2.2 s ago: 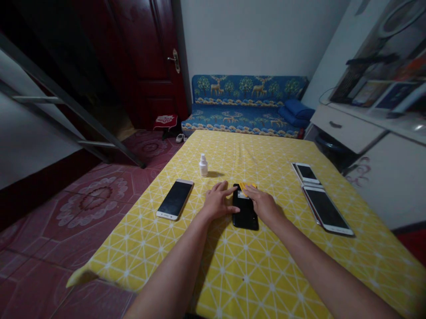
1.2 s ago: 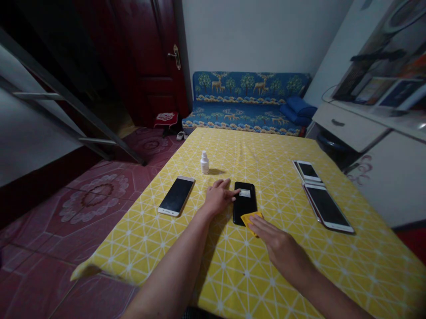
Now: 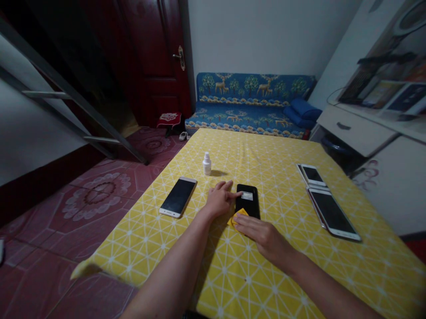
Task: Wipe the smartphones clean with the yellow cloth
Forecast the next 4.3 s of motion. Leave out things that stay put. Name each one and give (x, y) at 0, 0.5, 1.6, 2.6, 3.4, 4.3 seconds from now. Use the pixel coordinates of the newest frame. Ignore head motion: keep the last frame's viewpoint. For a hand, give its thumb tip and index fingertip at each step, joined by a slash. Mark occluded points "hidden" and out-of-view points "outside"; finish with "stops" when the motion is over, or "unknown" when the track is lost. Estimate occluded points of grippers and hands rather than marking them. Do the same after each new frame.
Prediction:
yellow cleaning cloth: (238, 216) (246, 195) (249, 185) hidden (244, 217) (286, 213)
left hand: (232, 199)/(242, 193) (238, 206)/(240, 193) (243, 224)/(238, 187) (243, 224)/(239, 188) (238, 224)/(239, 188) (239, 201)/(237, 196)
right hand: (259, 232)/(232, 224) (259, 204)/(241, 194) (253, 191)/(243, 187) unknown

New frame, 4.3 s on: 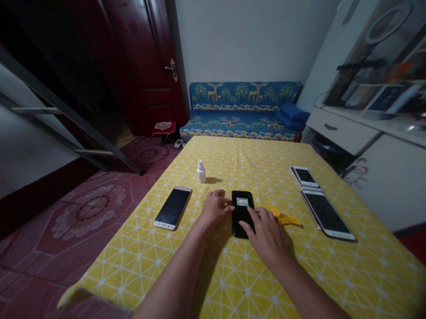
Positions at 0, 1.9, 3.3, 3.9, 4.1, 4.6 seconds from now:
black smartphone: (243, 214) (333, 214) (325, 213) (322, 210) (322, 210) (348, 214)
left hand: (234, 208)/(232, 203) (242, 201)/(239, 198) (245, 204)/(241, 200) stops
right hand: (244, 220)/(246, 210) (360, 231)/(360, 230) (323, 225)/(345, 219) (319, 221)/(341, 216) (321, 220)/(342, 216) (350, 225)/(362, 222)

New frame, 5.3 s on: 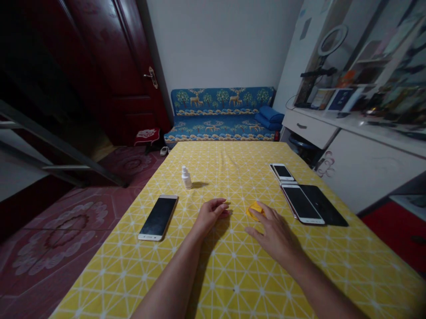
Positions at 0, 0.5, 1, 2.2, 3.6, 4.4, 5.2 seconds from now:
yellow cleaning cloth: (254, 210) (234, 207) (238, 207) (250, 198) (241, 183) (237, 184) (233, 191)
gold smartphone: (159, 217) (159, 217) (161, 214) (226, 194) (236, 204) (234, 204) (230, 200)
left hand: (230, 204)/(227, 201) (215, 198)/(215, 194) (165, 220)/(148, 213) (215, 191)/(237, 194) (231, 199)/(242, 199) (231, 199)/(242, 197) (225, 196)/(235, 196)
right hand: (254, 223)/(251, 209) (237, 205)/(232, 205) (238, 205)/(234, 206) (254, 195)/(254, 202) (246, 189)/(234, 181) (241, 193)/(231, 183) (238, 198)/(227, 189)

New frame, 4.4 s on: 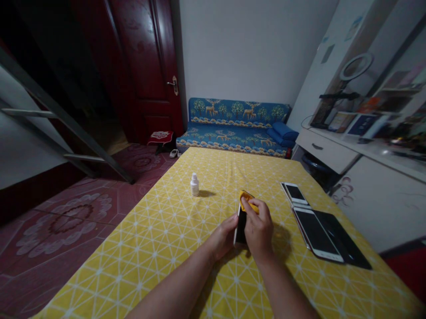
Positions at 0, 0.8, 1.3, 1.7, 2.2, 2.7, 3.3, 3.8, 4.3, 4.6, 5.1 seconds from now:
yellow cleaning cloth: (248, 200) (242, 207) (251, 204) (233, 215) (250, 205) (258, 213) (252, 214) (249, 214) (247, 214) (246, 213) (252, 212)
gold smartphone: (242, 222) (239, 216) (240, 215) (233, 209) (239, 215) (236, 213) (232, 210) stops
left hand: (239, 215)/(251, 215) (233, 211)/(243, 212) (231, 211)/(242, 209) (225, 207)/(235, 213) (230, 210)/(243, 213) (227, 208)/(244, 213) (221, 205)/(238, 209) (221, 205)/(237, 209) (221, 205)/(237, 209) (221, 205)/(235, 208) (221, 204)/(236, 206)
right hand: (251, 210)/(241, 198) (247, 215)/(235, 204) (255, 213)/(247, 200) (241, 223)/(227, 212) (255, 212)/(249, 204) (261, 210)/(262, 209) (254, 210)/(253, 209) (252, 210)/(251, 210) (249, 210)/(248, 208) (245, 213)/(246, 206) (255, 211)/(253, 211)

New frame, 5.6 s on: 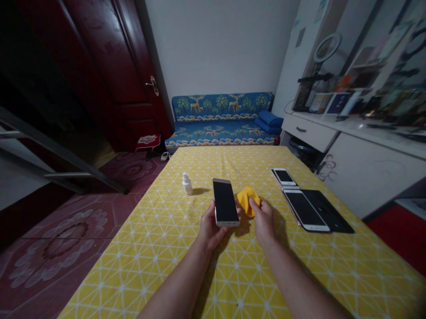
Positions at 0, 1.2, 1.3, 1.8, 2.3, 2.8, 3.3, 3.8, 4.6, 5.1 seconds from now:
yellow cleaning cloth: (247, 200) (245, 201) (245, 201) (243, 202) (251, 201) (247, 200) (245, 203) (248, 202) (230, 209) (248, 197)
gold smartphone: (226, 202) (227, 202) (227, 203) (226, 202) (221, 201) (226, 203) (224, 202) (226, 202) (231, 201) (238, 208)
left hand: (215, 200)/(231, 199) (216, 200)/(232, 200) (216, 200)/(232, 201) (215, 200)/(231, 201) (210, 199)/(229, 200) (214, 200)/(231, 201) (213, 199)/(229, 201) (215, 200)/(231, 200) (225, 206)/(231, 205) (233, 211)/(242, 203)
right hand: (250, 198)/(250, 200) (246, 199)/(245, 200) (245, 199)/(244, 201) (243, 200)/(242, 202) (253, 197)/(252, 199) (248, 199)/(248, 199) (245, 200)/(247, 198) (251, 197)/(249, 197) (235, 211)/(224, 200) (251, 201)/(246, 185)

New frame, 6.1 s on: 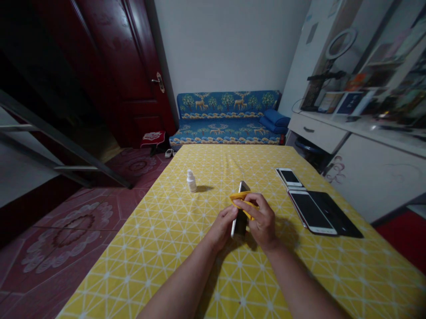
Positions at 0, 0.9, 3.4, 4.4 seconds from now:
yellow cleaning cloth: (242, 202) (255, 196) (229, 213) (233, 214)
gold smartphone: (240, 213) (242, 217) hidden (215, 198)
left hand: (238, 208)/(246, 207) (248, 219)/(249, 203) unknown
right hand: (247, 207)/(235, 202) (261, 205)/(249, 189) (239, 216)/(223, 207) (241, 215)/(225, 215)

